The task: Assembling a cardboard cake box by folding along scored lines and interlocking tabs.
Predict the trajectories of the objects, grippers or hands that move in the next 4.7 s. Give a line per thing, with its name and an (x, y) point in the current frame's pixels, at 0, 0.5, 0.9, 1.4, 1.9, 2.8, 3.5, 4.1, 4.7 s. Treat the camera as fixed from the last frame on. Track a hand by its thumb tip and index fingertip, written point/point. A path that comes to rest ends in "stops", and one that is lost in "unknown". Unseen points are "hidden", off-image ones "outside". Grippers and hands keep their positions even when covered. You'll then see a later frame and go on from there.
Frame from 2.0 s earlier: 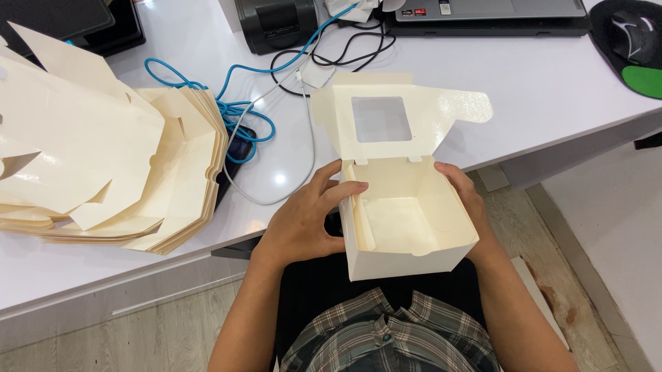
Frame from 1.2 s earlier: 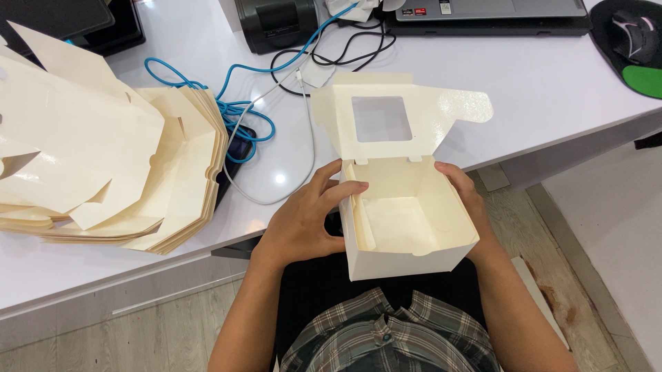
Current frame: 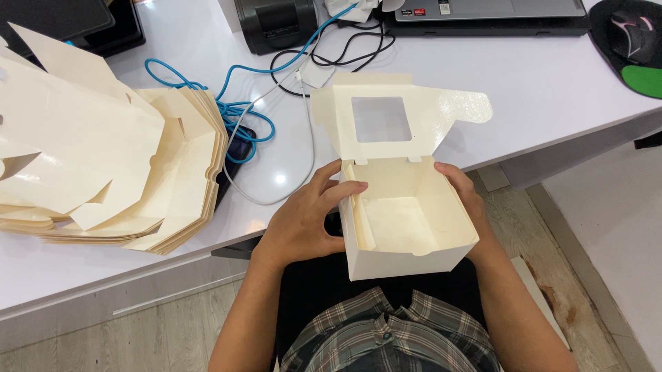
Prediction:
cream cardboard cake box with window lid: (398, 196) (398, 196) (398, 196) (398, 196) (398, 196) (398, 197) (397, 198) (423, 207) (453, 195)
left hand: (366, 249)/(359, 187) (367, 249)/(360, 187) (366, 249)/(361, 189) (366, 248)/(361, 188) (367, 248)/(360, 188) (366, 248)/(361, 188) (366, 254)/(362, 187) (372, 230)/(374, 201) (410, 223)/(423, 196)
right hand: (425, 210)/(447, 168) (424, 209)/(446, 166) (424, 209)/(446, 166) (424, 210)/(448, 168) (425, 210)/(447, 169) (425, 208)/(446, 167) (424, 214)/(446, 167) (455, 221)/(462, 175) (483, 239)/(525, 186)

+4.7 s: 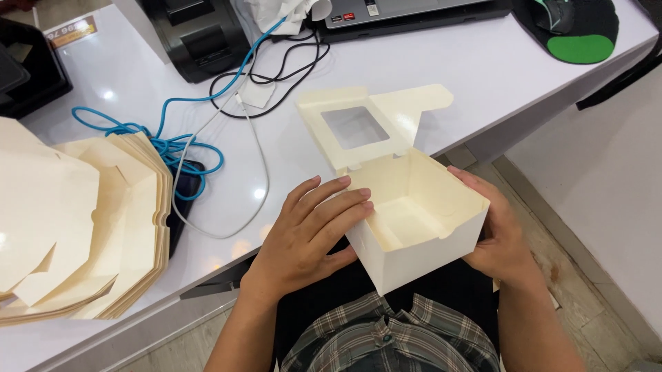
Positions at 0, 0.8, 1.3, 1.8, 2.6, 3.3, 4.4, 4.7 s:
cream cardboard cake box with window lid: (400, 198) (397, 204) (356, 208) (352, 207) (408, 199) (381, 173) (424, 209) (421, 221)
left hand: (364, 234)/(367, 208) (354, 240)/(355, 211) (320, 242)/(310, 213) (310, 243)/(313, 225) (370, 231)/(376, 204) (409, 233)/(426, 220) (382, 251)/(378, 228) (426, 274)/(426, 250)
right hand: (439, 234)/(465, 178) (434, 247)/(456, 192) (397, 250)/(407, 192) (400, 242)/(409, 194) (450, 241)/(472, 188) (429, 255)/(456, 220) (472, 274)/(468, 279) (452, 286)/(449, 286)

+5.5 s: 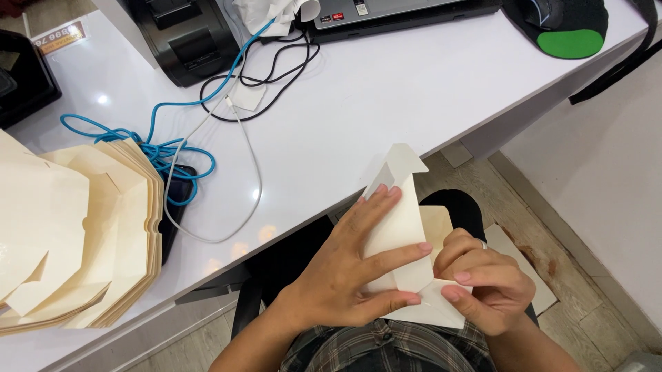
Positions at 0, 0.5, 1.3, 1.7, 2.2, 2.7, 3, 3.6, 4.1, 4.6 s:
cream cardboard cake box with window lid: (412, 240) (403, 242) (387, 241) (393, 235) (387, 237) (394, 230) (397, 229) (386, 220) (383, 211) (387, 210)
left hand: (417, 300)/(425, 251) (410, 291)/(368, 231) (401, 301)/(385, 247) (398, 296)/(406, 260) (400, 297)/(391, 252) (405, 298)/(405, 259) (410, 310)/(426, 275) (403, 287)/(399, 280) (401, 292)/(407, 303) (414, 291)/(417, 286)
right hand: (444, 290)/(461, 280) (438, 295)/(454, 288) (426, 291)/(440, 287) (425, 285)/(440, 275) (425, 293)/(437, 286) (427, 282)/(439, 280) (432, 284)/(443, 281) (415, 277)/(424, 276) (426, 283)/(426, 283) (434, 285)/(435, 286)

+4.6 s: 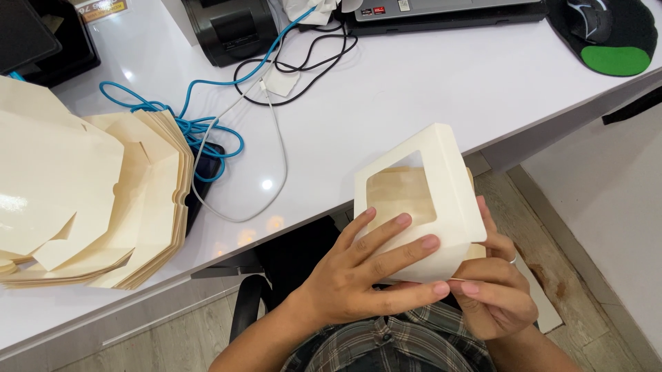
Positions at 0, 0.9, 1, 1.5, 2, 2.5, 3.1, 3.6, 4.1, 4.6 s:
cream cardboard cake box with window lid: (419, 207) (430, 234) (425, 223) (422, 171) (414, 201) (416, 203) (414, 202) (408, 204) (401, 234) (400, 241)
left hand: (439, 290)/(445, 285) (404, 305)/(373, 241) (389, 298)/(327, 212) (361, 216)/(314, 165) (407, 267)/(378, 194) (408, 265)/(388, 215) (414, 278)/(401, 230) (411, 277)/(384, 213) (380, 310)/(343, 225) (384, 292)/(359, 202)
right hand: (461, 287)/(462, 287) (561, 260)/(599, 243) (538, 229)/(569, 193) (491, 269)/(508, 184) (429, 249)/(487, 198) (435, 239)/(489, 188) (450, 247)/(468, 203) (416, 262)/(454, 218) (425, 275)/(475, 213) (439, 293)/(476, 220)

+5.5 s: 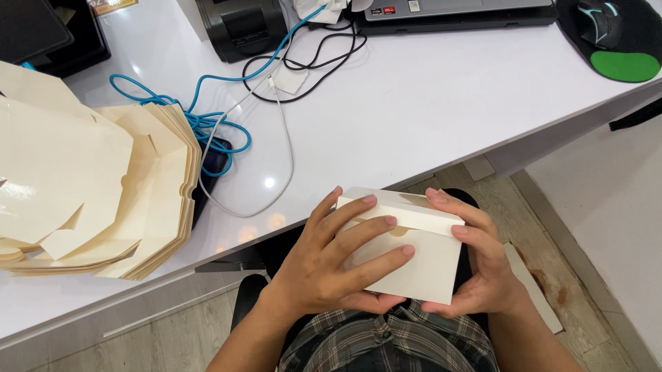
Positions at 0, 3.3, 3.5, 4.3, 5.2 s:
cream cardboard cake box with window lid: (401, 244) (335, 129) (335, 129) (370, 120) (364, 152)
left hand: (401, 308)/(407, 253) (88, 353)/(53, 348) (192, 256)/(167, 248) (366, 216)/(339, 161) (357, 216)/(328, 154)

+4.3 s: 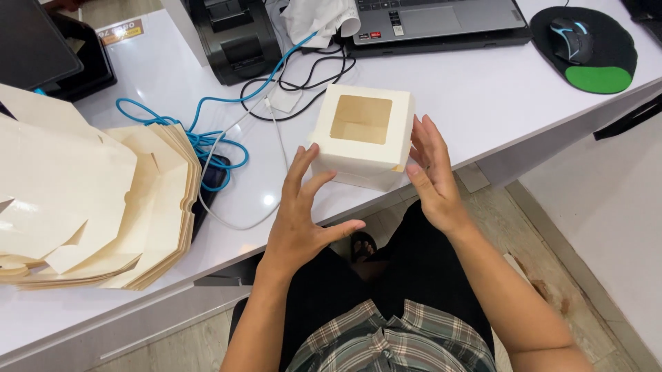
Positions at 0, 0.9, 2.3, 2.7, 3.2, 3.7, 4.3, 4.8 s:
cream cardboard cake box with window lid: (362, 134) (358, 163) (369, 171) (391, 172) (430, 173) (423, 171) (415, 173) (404, 166)
white charging cable: (283, 155) (283, 155) (283, 155) (272, 154) (306, 104) (339, 57) (334, 55) (334, 73)
left hand: (361, 224)/(334, 172) (353, 224)/(324, 166) (272, 159)/(287, 143) (264, 188)/(257, 188) unknown
right hand: (411, 165)/(426, 119) (444, 189)/(446, 157) (406, 208)/(434, 168) (428, 212)/(469, 171) (468, 221)/(513, 176) (463, 217)/(502, 176) (457, 216)/(493, 175) (434, 212)/(472, 169)

